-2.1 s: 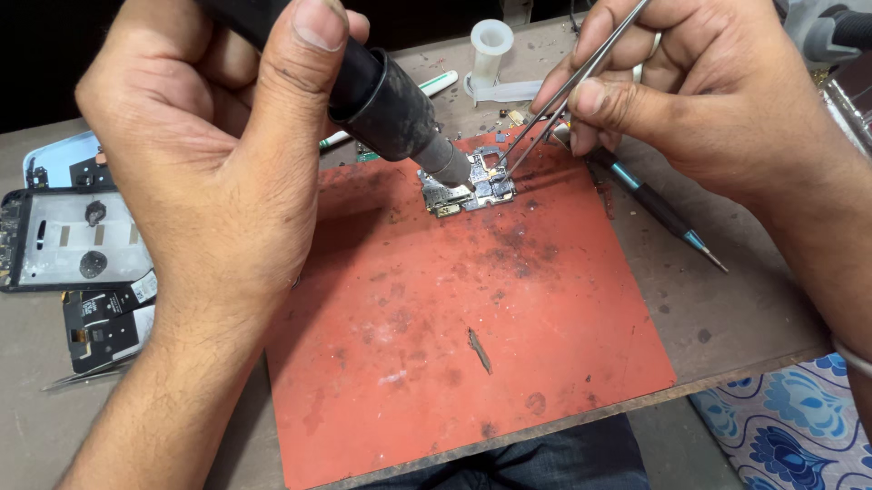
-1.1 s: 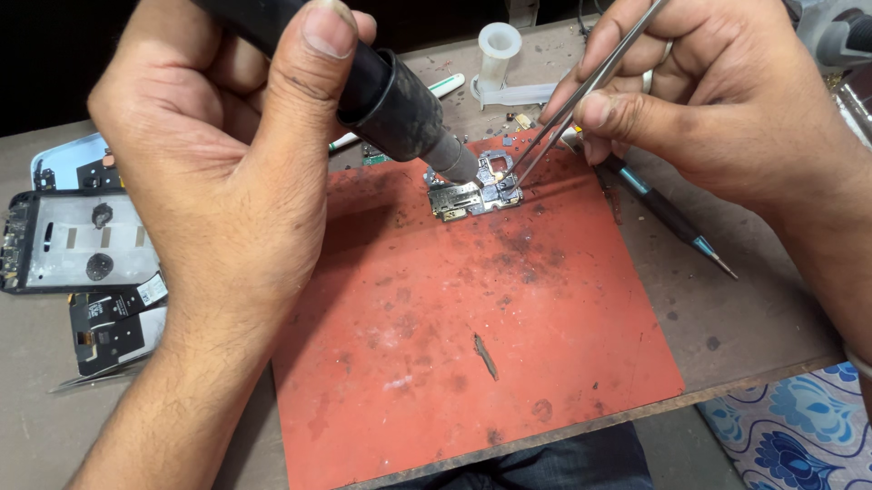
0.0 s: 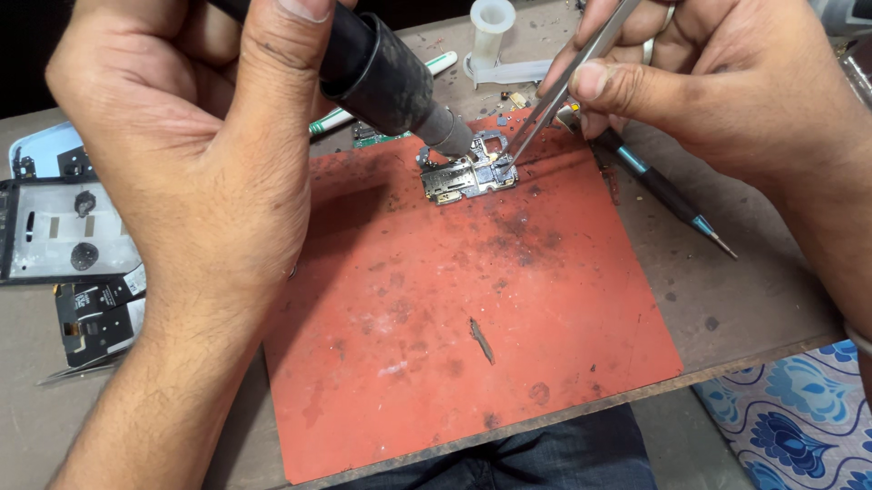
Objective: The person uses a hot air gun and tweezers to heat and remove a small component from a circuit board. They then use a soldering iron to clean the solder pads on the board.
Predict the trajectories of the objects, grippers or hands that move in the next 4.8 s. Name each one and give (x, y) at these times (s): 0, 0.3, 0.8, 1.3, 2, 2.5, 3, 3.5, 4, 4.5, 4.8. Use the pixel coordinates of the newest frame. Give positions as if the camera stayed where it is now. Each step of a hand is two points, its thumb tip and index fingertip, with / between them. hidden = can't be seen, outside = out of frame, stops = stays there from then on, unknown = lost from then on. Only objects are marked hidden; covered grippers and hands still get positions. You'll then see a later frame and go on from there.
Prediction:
black hot air gun: (354, 59) (354, 59) (355, 63) (357, 60) (363, 61) (345, 42) (351, 57) (351, 53) (359, 60) stops
metal tweezers: (579, 68) (579, 65) (582, 67) (591, 56) (597, 50) (604, 58) (600, 49) (579, 61) (582, 63) (600, 66) (603, 69)
left hand: (301, 5)/(283, 45) (303, 18)/(310, 26) (301, 15)/(296, 10) outside/(297, 12) outside outside outside outside/(308, 5) outside/(312, 12) (309, 4)/(308, 0) (317, 4)/(312, 14)
right hand: (587, 68)/(590, 38) (587, 72)/(589, 40) (581, 81)/(577, 67) (585, 70)/(588, 42) (595, 65)/(596, 25) (598, 79)/(600, 38) (600, 67)/(597, 29) (586, 67)/(583, 46) (582, 72)/(573, 64) (606, 80)/(602, 53) (609, 86)/(601, 59)

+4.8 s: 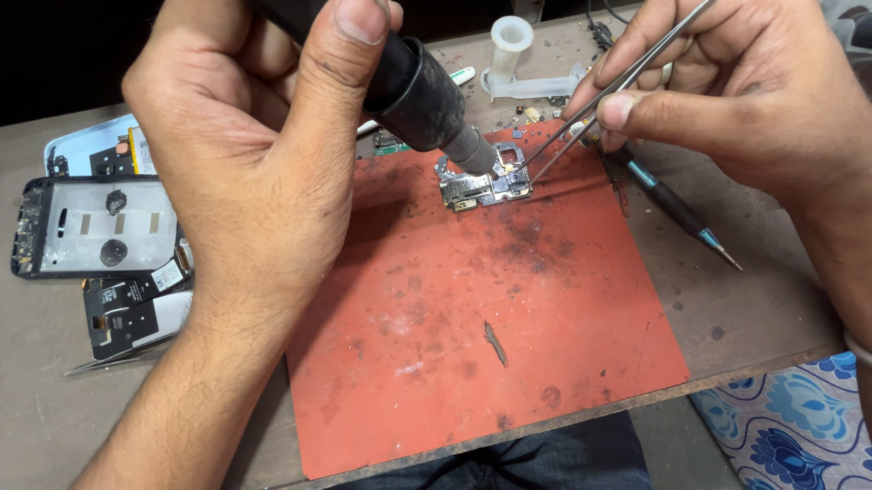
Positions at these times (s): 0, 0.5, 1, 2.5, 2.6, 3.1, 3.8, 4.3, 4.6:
metal tweezers: (614, 88) (615, 82) (614, 79) (618, 91) (619, 89) (616, 93) (618, 94) (620, 95) (636, 70)
left hand: (356, 25)/(348, 33) (364, 25)/(346, 34) (355, 20)/(339, 31) (360, 25)/(352, 29) (357, 34)/(357, 27) (373, 21)/(343, 36) (366, 20)/(342, 32) (360, 14)/(346, 43) (347, 31)/(337, 32)
right hand: (619, 105)/(612, 79) (612, 96)/(607, 76) (607, 102)/(607, 77) (615, 102)/(620, 80) (614, 102)/(617, 77) (612, 106)/(610, 84) (611, 108)/(617, 86) (615, 107)/(626, 88) (630, 85)/(637, 63)

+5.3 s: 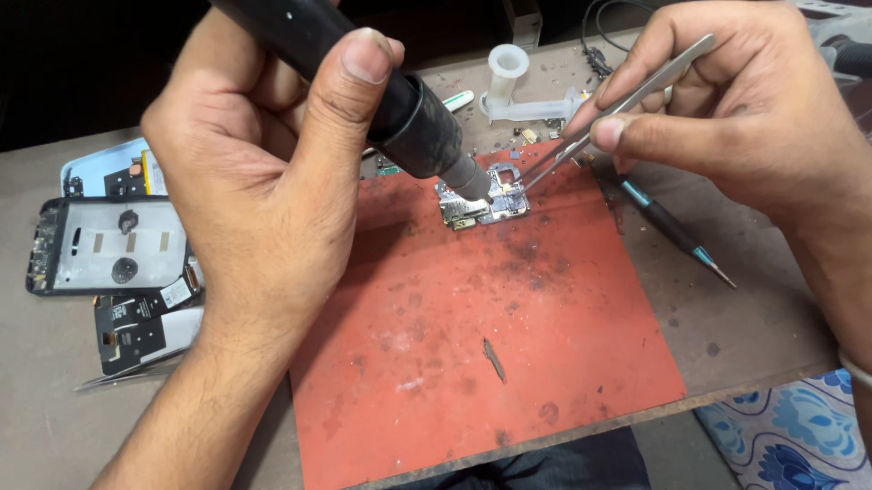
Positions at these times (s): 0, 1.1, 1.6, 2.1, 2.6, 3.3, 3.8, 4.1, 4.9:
black hot air gun: (394, 108) (395, 103) (401, 102) (412, 103) (412, 110) (413, 111) (402, 113) (400, 107) (418, 107)
left hand: (364, 50)/(349, 61) (356, 50)/(348, 66) (375, 50)/(357, 76) (391, 50)/(362, 80) (386, 53)/(369, 89) (391, 56)/(362, 28) (382, 45)/(360, 61) (385, 41)/(357, 72) (400, 55)/(375, 66)

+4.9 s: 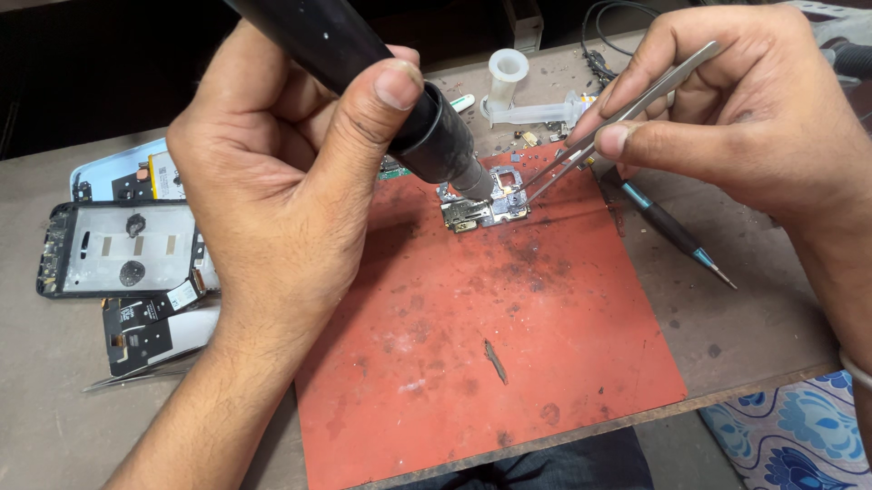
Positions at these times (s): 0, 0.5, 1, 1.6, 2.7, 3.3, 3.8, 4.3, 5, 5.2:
metal tweezers: (619, 118) (618, 120) (615, 123) (610, 128) (605, 135) (609, 125) (610, 131) (606, 133) (610, 143) (609, 144)
left hand: (396, 68)/(373, 78) (388, 72)/(369, 70) (391, 72)/(366, 70) (391, 72)/(372, 70) (393, 61)/(370, 76) (387, 68)/(364, 81) (395, 60)/(367, 85) (383, 71)/(355, 87) (387, 63)/(356, 91) (387, 67)/(356, 94)
right hand: (614, 134)/(624, 117) (615, 135)/(624, 121) (609, 138)/(621, 124) (602, 147)/(609, 131) (602, 152)/(605, 138) (601, 140)/(603, 115) (600, 146)/(613, 130) (596, 147)/(612, 129) (600, 155)/(624, 139) (603, 156)/(621, 142)

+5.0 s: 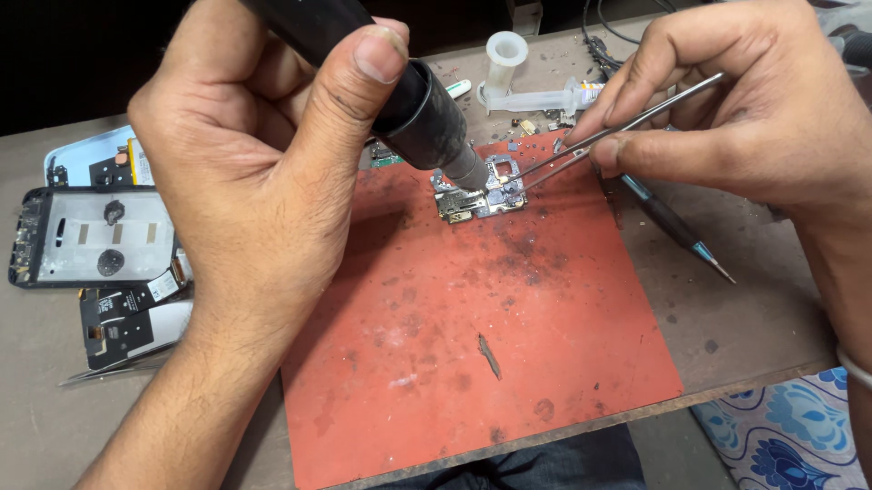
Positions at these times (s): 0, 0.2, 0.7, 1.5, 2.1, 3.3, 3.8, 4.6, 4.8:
black hot air gun: (402, 97) (404, 96) (402, 96) (401, 98) (398, 92) (374, 83) (391, 89) (384, 94) (390, 100)
metal tweezers: (616, 131) (616, 132) (614, 133) (629, 84) (635, 72) (650, 108) (637, 118) (628, 128) (629, 129)
left hand: (380, 36)/(346, 67) (381, 40)/(346, 71) (383, 35)/(346, 62) (380, 29)/(355, 62) (375, 29)/(353, 55) (337, 11)/(328, 12) (358, 25)/(347, 44) (353, 27)/(340, 41) (362, 27)/(348, 46)
right hand: (605, 143)/(631, 126) (608, 144)/(629, 130) (603, 148)/(621, 133) (637, 69)/(631, 47) (644, 65)/(629, 62) (615, 144)/(614, 118) (611, 166)/(604, 137) (607, 172)/(603, 139) (607, 174)/(603, 142)

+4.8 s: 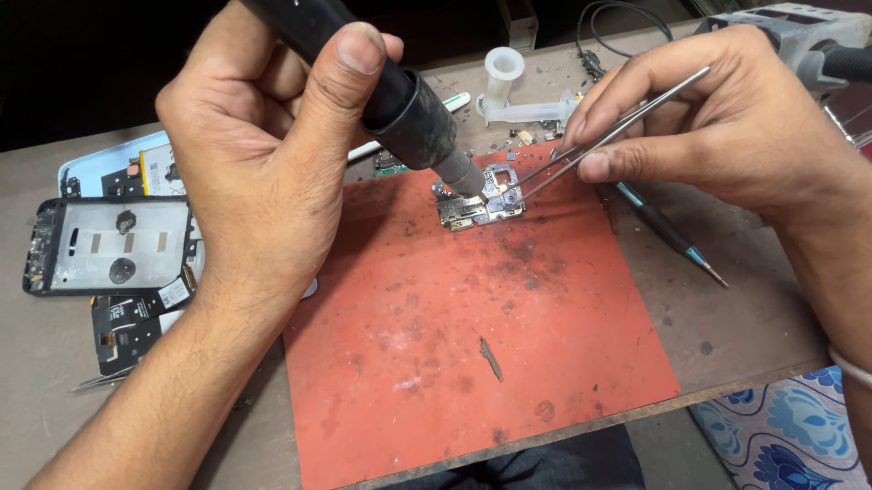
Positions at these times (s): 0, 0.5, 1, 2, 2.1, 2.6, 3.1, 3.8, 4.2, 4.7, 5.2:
metal tweezers: (612, 131) (604, 132) (606, 135) (607, 131) (607, 133) (613, 138) (610, 140) (611, 139) (609, 140) (608, 145) (607, 148)
left hand: (365, 37)/(353, 55) (368, 39)/(358, 53) (373, 39)/(360, 54) (365, 37)/(357, 48) (362, 39)/(355, 46) (369, 44)/(353, 64) (369, 50)/(356, 62) (357, 60)/(359, 53) (362, 53)/(354, 54) (364, 56)/(357, 61) (367, 48)/(355, 61)

